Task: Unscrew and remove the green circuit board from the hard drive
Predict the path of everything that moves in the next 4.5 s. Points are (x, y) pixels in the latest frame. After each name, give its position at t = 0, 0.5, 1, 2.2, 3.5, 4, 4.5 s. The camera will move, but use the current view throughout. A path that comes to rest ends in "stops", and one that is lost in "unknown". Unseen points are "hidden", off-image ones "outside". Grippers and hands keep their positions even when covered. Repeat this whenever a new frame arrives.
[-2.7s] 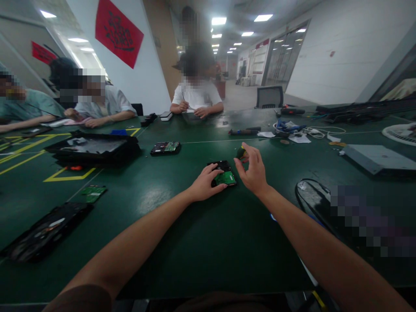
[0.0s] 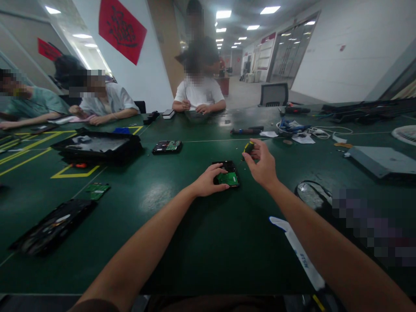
black and yellow screwdriver: (248, 149) (250, 148) (250, 149) hidden (270, 199) stops

